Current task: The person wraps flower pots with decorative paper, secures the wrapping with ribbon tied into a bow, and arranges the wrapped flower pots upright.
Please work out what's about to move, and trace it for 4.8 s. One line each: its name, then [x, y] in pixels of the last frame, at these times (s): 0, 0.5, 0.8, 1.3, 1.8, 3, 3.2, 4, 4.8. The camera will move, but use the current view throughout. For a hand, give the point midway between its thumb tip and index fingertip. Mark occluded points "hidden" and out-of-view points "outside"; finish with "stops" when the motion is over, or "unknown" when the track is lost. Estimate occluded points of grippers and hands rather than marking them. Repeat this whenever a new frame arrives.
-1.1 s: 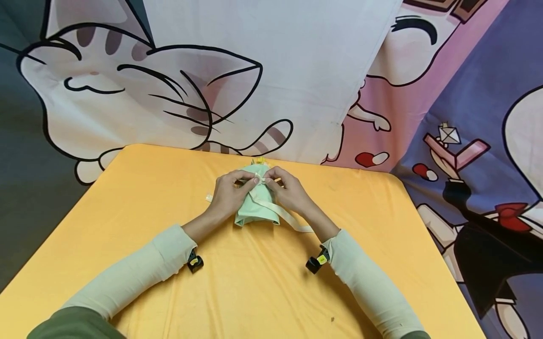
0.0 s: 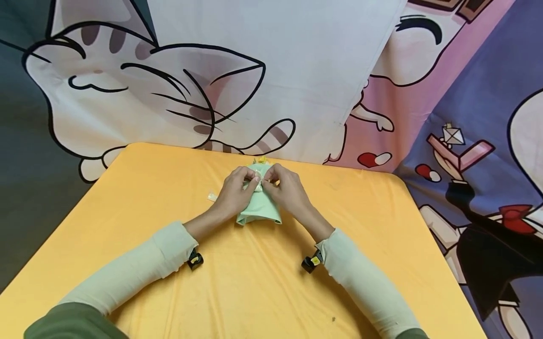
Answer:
left hand: [257, 179] [260, 180] [259, 180] [255, 180] [249, 179] [238, 182] [238, 182] [240, 178] [255, 176]
right hand: [264, 180] [260, 175] [263, 178] [274, 180] [284, 188] [288, 191] [287, 192] [285, 184] [266, 180]

